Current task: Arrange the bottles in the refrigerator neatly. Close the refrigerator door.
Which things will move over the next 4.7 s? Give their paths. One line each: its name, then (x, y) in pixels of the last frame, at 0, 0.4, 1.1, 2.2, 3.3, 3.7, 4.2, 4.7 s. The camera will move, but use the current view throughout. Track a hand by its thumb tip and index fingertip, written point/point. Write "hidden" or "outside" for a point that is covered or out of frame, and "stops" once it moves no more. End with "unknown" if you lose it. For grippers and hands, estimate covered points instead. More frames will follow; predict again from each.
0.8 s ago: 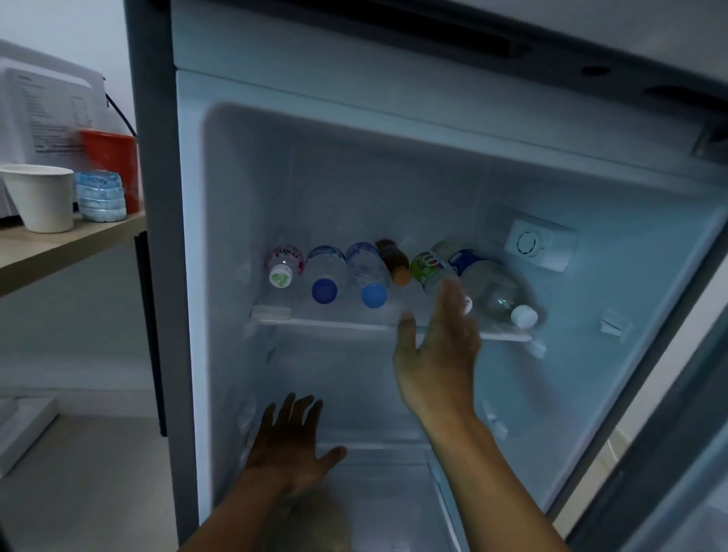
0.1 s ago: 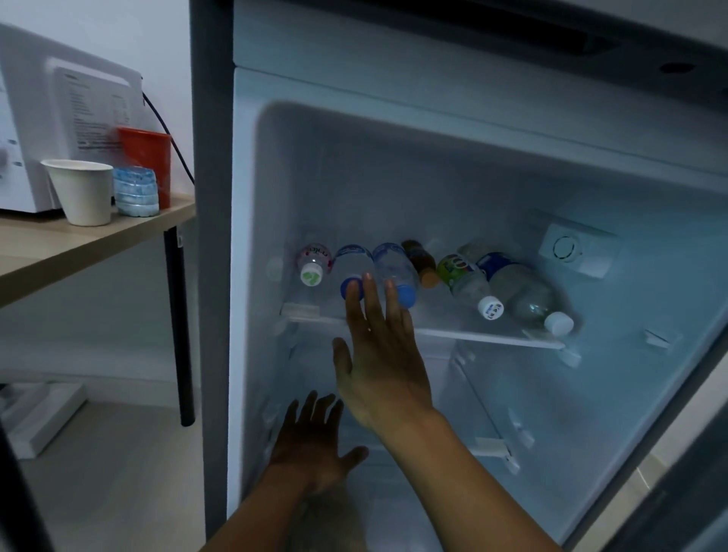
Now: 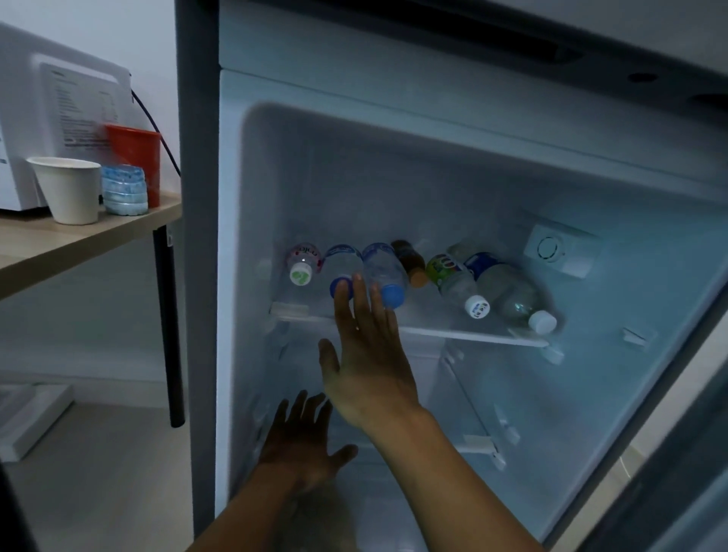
left hand: (359, 442)/(332, 394) (359, 452)/(331, 393) (344, 461)/(330, 395) outside/(439, 516) outside outside outside unknown
right hand: (323, 336)/(347, 277) (359, 395)/(361, 348) (401, 479)/(407, 433) outside outside outside outside unknown

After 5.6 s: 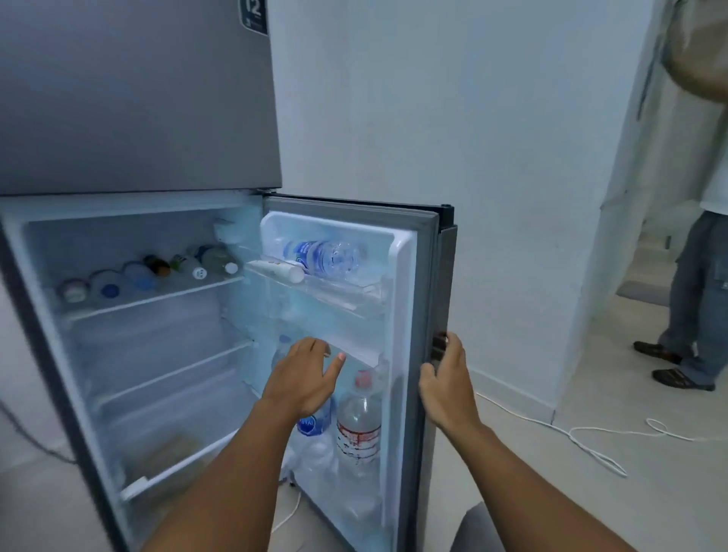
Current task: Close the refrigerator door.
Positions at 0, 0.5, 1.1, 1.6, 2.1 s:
grey lower refrigerator door: (347, 370) (305, 440) (259, 391) (216, 350) (206, 334)
left hand: (339, 353)/(329, 355) (325, 366)/(255, 337) (219, 375)/(139, 324) (162, 380)/(121, 339) (162, 347)/(123, 306)
right hand: (429, 365)/(444, 333) (388, 386)/(371, 366) (301, 355)/(302, 332) (241, 318)/(254, 278) (231, 314)/(235, 275)

